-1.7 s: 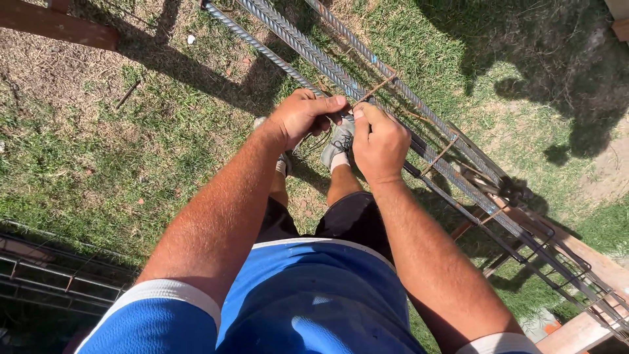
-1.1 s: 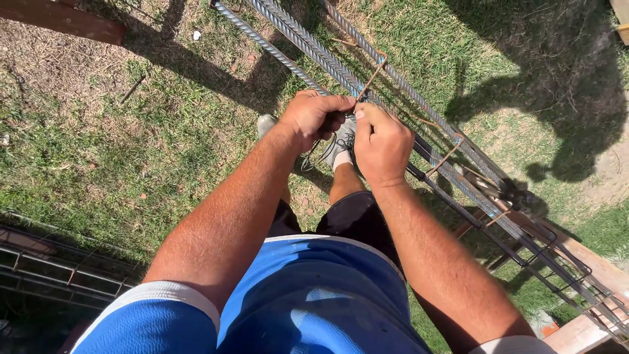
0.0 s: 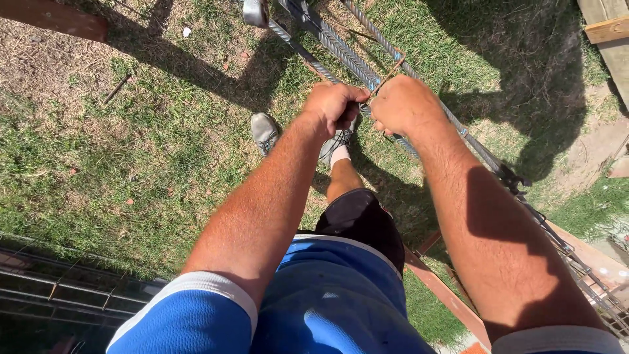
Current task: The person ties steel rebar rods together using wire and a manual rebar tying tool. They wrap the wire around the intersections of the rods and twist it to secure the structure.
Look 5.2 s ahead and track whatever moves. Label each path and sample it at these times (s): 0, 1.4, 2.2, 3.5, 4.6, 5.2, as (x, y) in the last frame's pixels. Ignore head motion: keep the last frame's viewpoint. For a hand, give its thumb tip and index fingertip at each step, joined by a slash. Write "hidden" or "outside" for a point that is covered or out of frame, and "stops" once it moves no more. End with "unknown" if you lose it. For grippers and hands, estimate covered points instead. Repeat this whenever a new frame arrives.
bundle of thin tie wire: (352, 106) (342, 102) (338, 101) (386, 127) (361, 163) (331, 149)
long-handled steel tying pincers: (507, 179) (507, 179) (507, 179) (507, 179) (507, 179) (494, 174)
left hand: (366, 96)/(359, 100) (348, 99)/(349, 102) (346, 110)/(347, 112) (396, 112)/(378, 116) (385, 164)/(364, 159) (339, 159)/(344, 150)
right hand: (372, 99)/(376, 114) (367, 107)/(375, 113) (375, 87)/(377, 94) (356, 110)/(354, 115) (497, 189)/(515, 182) (479, 176)/(496, 183)

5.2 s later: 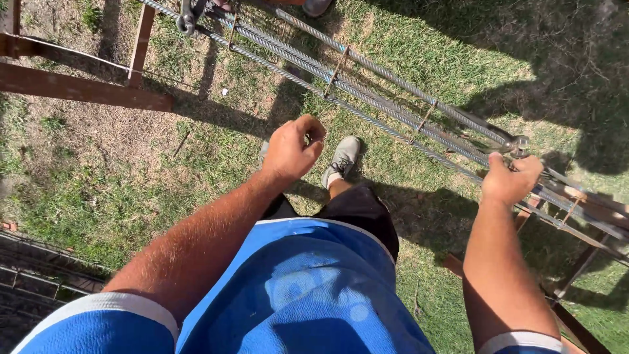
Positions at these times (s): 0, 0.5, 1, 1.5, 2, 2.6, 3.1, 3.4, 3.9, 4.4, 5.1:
bundle of thin tie wire: (309, 138) (297, 116) (302, 116) (303, 113) (302, 127) (301, 125) (302, 128) (309, 124) (315, 124) stops
long-handled steel tying pincers: (511, 149) (508, 149) (514, 143) (548, 134) (587, 182) outside (533, 212) (498, 189) stops
left hand: (317, 146)/(321, 137) (304, 129)/(310, 108) (306, 127)/(309, 105) (309, 128)/(306, 109) (304, 136)/(310, 106) (296, 138)/(310, 108) (303, 142)/(310, 110) (317, 137)/(314, 108) (311, 144)/(319, 109) (313, 120)/(318, 117) (312, 92)/(316, 93)
right hand: (498, 156)/(520, 159) (502, 152)/(513, 156) (517, 139)/(516, 156) (582, 140)/(580, 138) unknown

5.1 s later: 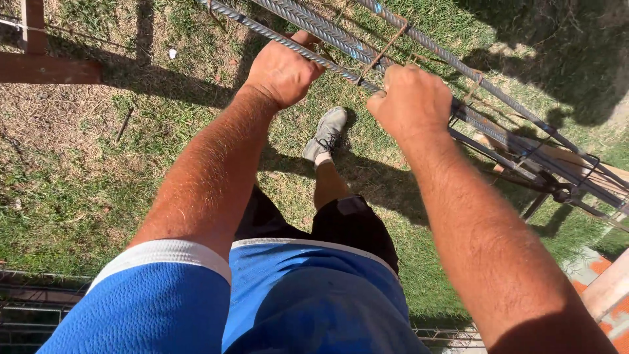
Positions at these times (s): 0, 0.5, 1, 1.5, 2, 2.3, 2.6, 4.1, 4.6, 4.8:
bundle of thin tie wire: (317, 115) (317, 119) (314, 100) (310, 103) (300, 110) (301, 114) (302, 113) (253, 57) (282, 108) (267, 97)
left hand: (306, 67)/(311, 68) (325, 118)/(325, 118) (326, 109)/(341, 101) (322, 105)/(337, 98) (329, 102)/(338, 98) (326, 99)/(335, 100) (325, 99)/(333, 100) (256, 73)/(258, 76) (307, 82)/(294, 89) (296, 78)/(291, 84)
right hand: (375, 96)/(392, 99) (393, 95)/(393, 98) (390, 87)/(387, 103) (384, 83)/(385, 96) (363, 97)/(370, 74) (366, 95)/(367, 85) (365, 93)/(363, 95) (309, 141)/(308, 127) (294, 192)/(293, 182) (303, 200)/(307, 191)

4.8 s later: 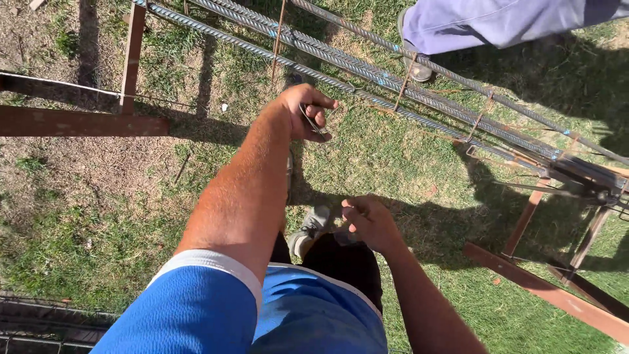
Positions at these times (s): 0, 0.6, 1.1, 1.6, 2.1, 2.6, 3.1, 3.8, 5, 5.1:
bundle of thin tie wire: (312, 120) (317, 104) (307, 195) outside outside outside outside outside (253, 343) (301, 335)
left hand: (334, 103)/(331, 107) (328, 91)/(323, 95) (307, 199)/(312, 192) outside outside outside outside outside outside outside
right hand: (345, 210)/(347, 205) (395, 256)/(390, 252) (377, 232)/(381, 206) outside outside outside outside outside (378, 328)/(374, 314) (408, 300)/(400, 271)

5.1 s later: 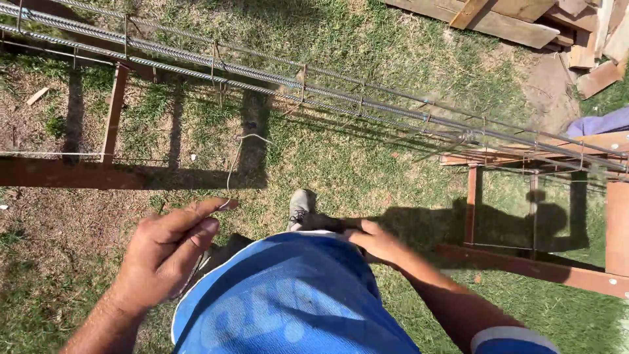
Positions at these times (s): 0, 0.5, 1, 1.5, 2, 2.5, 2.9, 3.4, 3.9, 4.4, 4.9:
bundle of thin tie wire: (229, 187) (257, 156) (207, 147) (278, 124) (346, 136) (325, 167) (324, 155) (405, 130) (342, 131) (222, 169) (5, 226)
left hand: (211, 230)/(226, 207) (242, 198)/(255, 172) (188, 189)/(203, 161) (258, 159)/(270, 147) (337, 156)/(332, 162) (342, 165)/(340, 175) (351, 148)/(346, 156) (421, 115)/(420, 115) (348, 117)/(339, 102) (175, 191)/(209, 165) outside
right hand: (348, 238)/(343, 226) (356, 102)/(311, 122) (291, 73)/(262, 103) (307, 31)/(274, 53) (364, 111)/(362, 108) (376, 129)/(347, 113) (372, 139)/(365, 136) (439, 93)/(448, 94) (395, 111)/(414, 107) (280, 126)/(305, 98) (83, 174)/(128, 138)

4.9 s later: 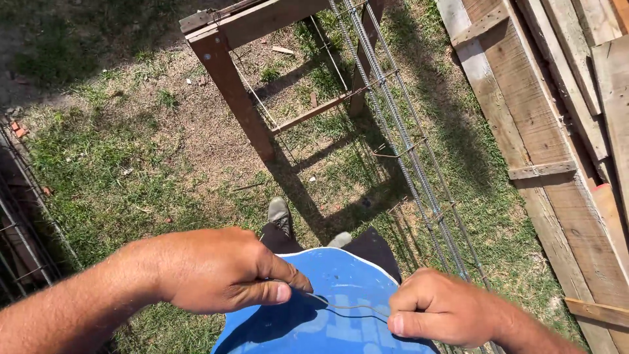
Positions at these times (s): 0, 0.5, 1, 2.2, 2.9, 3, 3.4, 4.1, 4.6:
bundle of thin tie wire: (319, 299) (351, 194) (364, 162) (311, 114) (324, 119) (326, 116) (334, 115) (347, 104) (339, 96)
left hand: (290, 293)/(315, 293) (332, 199)/(333, 199) (342, 163)/(372, 162) (293, 120)/(309, 114) (320, 122)/(332, 115) (316, 122)/(331, 111) (329, 124)/(339, 114) (336, 106)/(348, 103) (362, 100)/(358, 94)
right hand: (389, 320)/(427, 319) (363, 205)/(395, 208) (371, 171)/(403, 162) (383, 97)/(388, 93) (371, 98)/(385, 94) stops

